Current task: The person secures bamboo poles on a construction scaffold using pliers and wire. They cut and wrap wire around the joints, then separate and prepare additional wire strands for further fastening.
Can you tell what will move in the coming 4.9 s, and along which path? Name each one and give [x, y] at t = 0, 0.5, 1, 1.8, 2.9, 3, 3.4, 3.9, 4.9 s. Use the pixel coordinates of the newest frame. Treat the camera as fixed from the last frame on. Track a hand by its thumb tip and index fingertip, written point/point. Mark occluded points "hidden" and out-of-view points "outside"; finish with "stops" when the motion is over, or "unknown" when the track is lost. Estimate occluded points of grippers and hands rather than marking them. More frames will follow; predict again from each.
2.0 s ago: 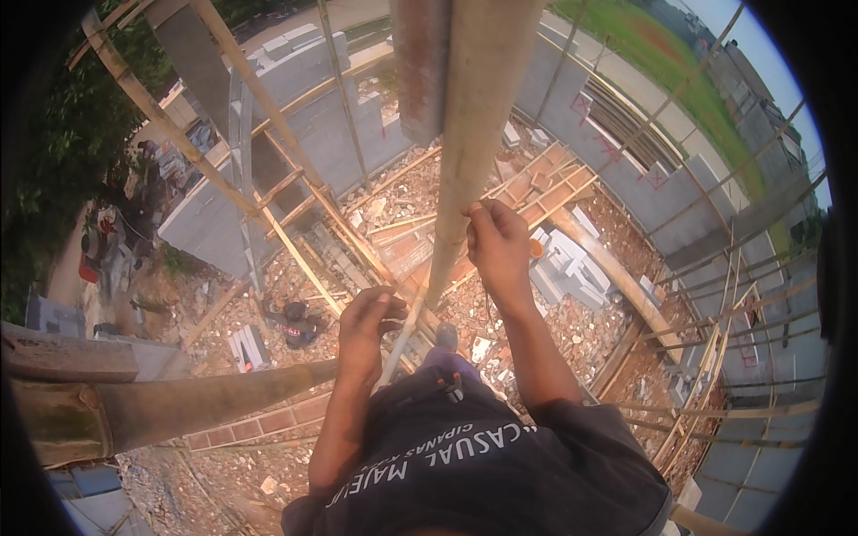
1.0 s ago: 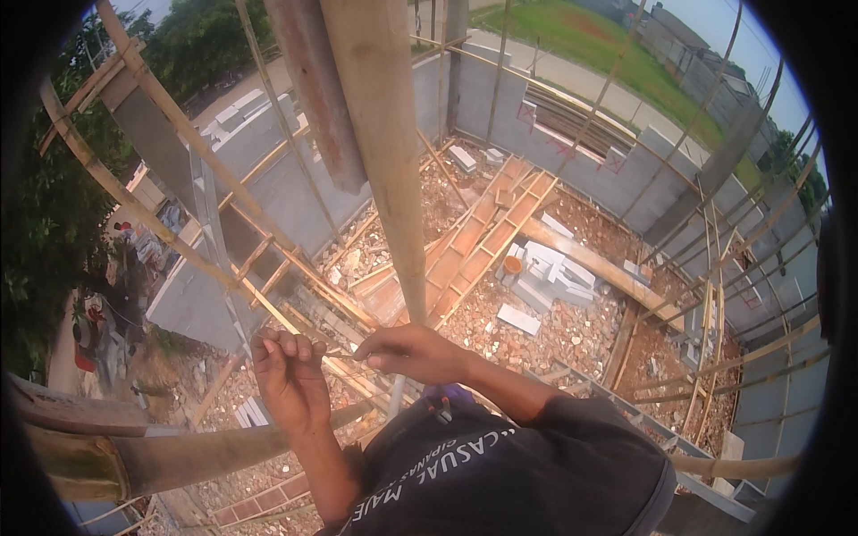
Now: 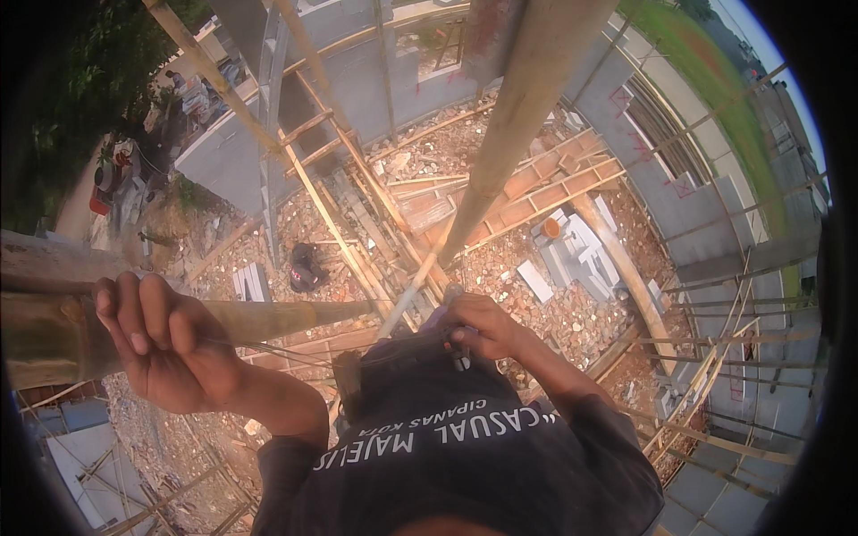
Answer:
thin metal tie wire strands: [315, 360] [341, 284] [478, 166] [403, 170] [382, 228] [395, 224] [448, 234] [419, 240] [382, 277]
left hand: [104, 316]/[108, 319] [129, 243]/[141, 234] [361, 95]/[366, 94] [228, 55]/[240, 52] [261, 128]/[270, 124] [293, 132]/[303, 128] [375, 186]/[392, 185] [373, 170]/[387, 175] [345, 173]/[358, 174]
right hand: [451, 334]/[445, 324] [497, 293]/[501, 299] [590, 187]/[606, 197] [514, 267]/[524, 277] [490, 326]/[489, 316] [471, 308]/[469, 291] [499, 226]/[490, 209] [448, 260]/[437, 245] [460, 298]/[451, 287]

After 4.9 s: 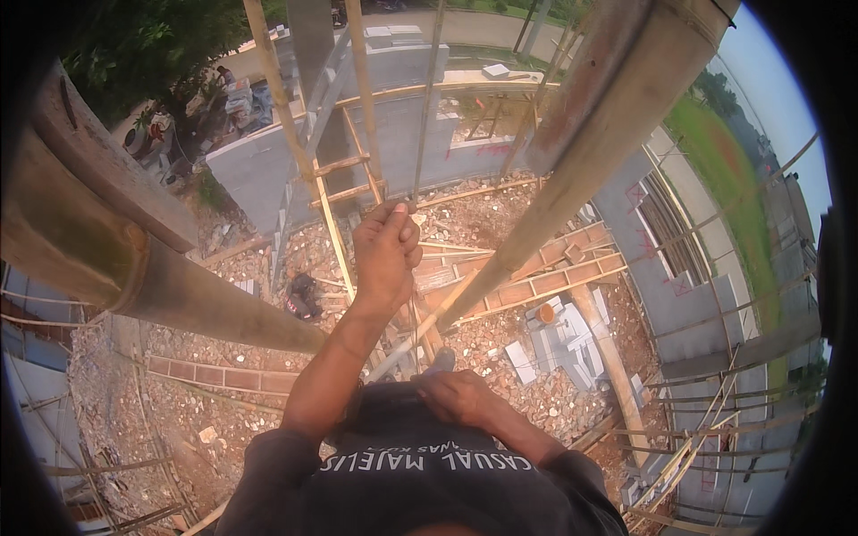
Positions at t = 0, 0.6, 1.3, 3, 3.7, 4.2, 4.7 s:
thin metal tie wire strands: [412, 315] [481, 306] [427, 321] [449, 226] [404, 230] [399, 218] [384, 255]
left hand: [405, 217]/[415, 220] [431, 229]/[441, 235] [449, 214]/[462, 216] [440, 229]/[454, 239] [357, 145]/[386, 141] [293, 107]/[320, 105] [336, 90]/[365, 87]
right hand: [470, 349]/[465, 336] [539, 302]/[542, 289] [436, 348]/[431, 337] [486, 298]/[484, 286] [447, 302]/[442, 294] [444, 289]/[433, 282] [421, 307]/[414, 288]

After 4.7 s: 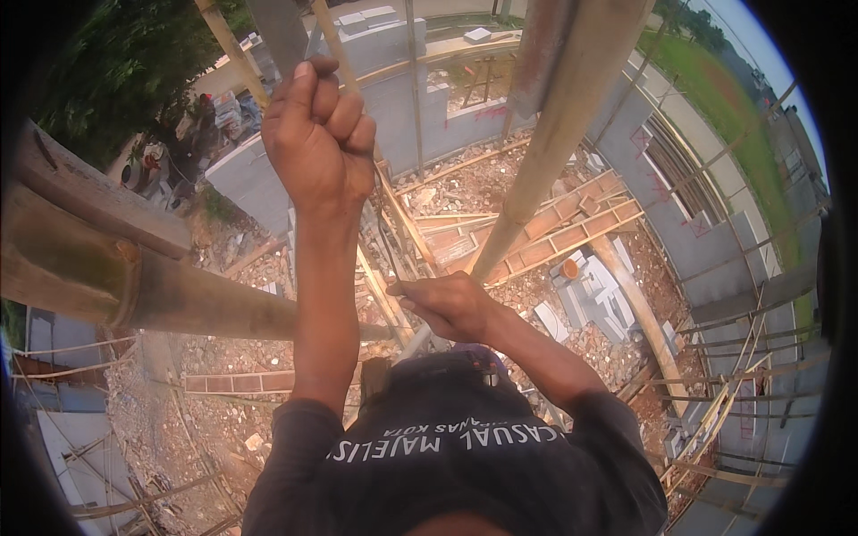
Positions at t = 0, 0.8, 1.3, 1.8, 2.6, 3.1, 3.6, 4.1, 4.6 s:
thin metal tie wire strands: [379, 228] [399, 161] [402, 221] [454, 233] [453, 262] [458, 270] [479, 257] [454, 268] [454, 267]
left hand: [297, 74]/[326, 63] [136, 90]/[140, 89] [210, 69]/[218, 61] [367, 124]/[392, 120] [401, 200]/[412, 204] [433, 197]/[439, 200] [414, 192]/[424, 194] [389, 194]/[398, 194] [396, 215]/[401, 209]
right hand: [431, 276]/[420, 258] [579, 241]/[570, 238] [577, 390]/[571, 381] [533, 304]/[528, 295] [496, 290]/[498, 282] [478, 313]/[473, 301] [503, 296]/[504, 285] [513, 329]/[514, 317] [508, 293]/[508, 281]

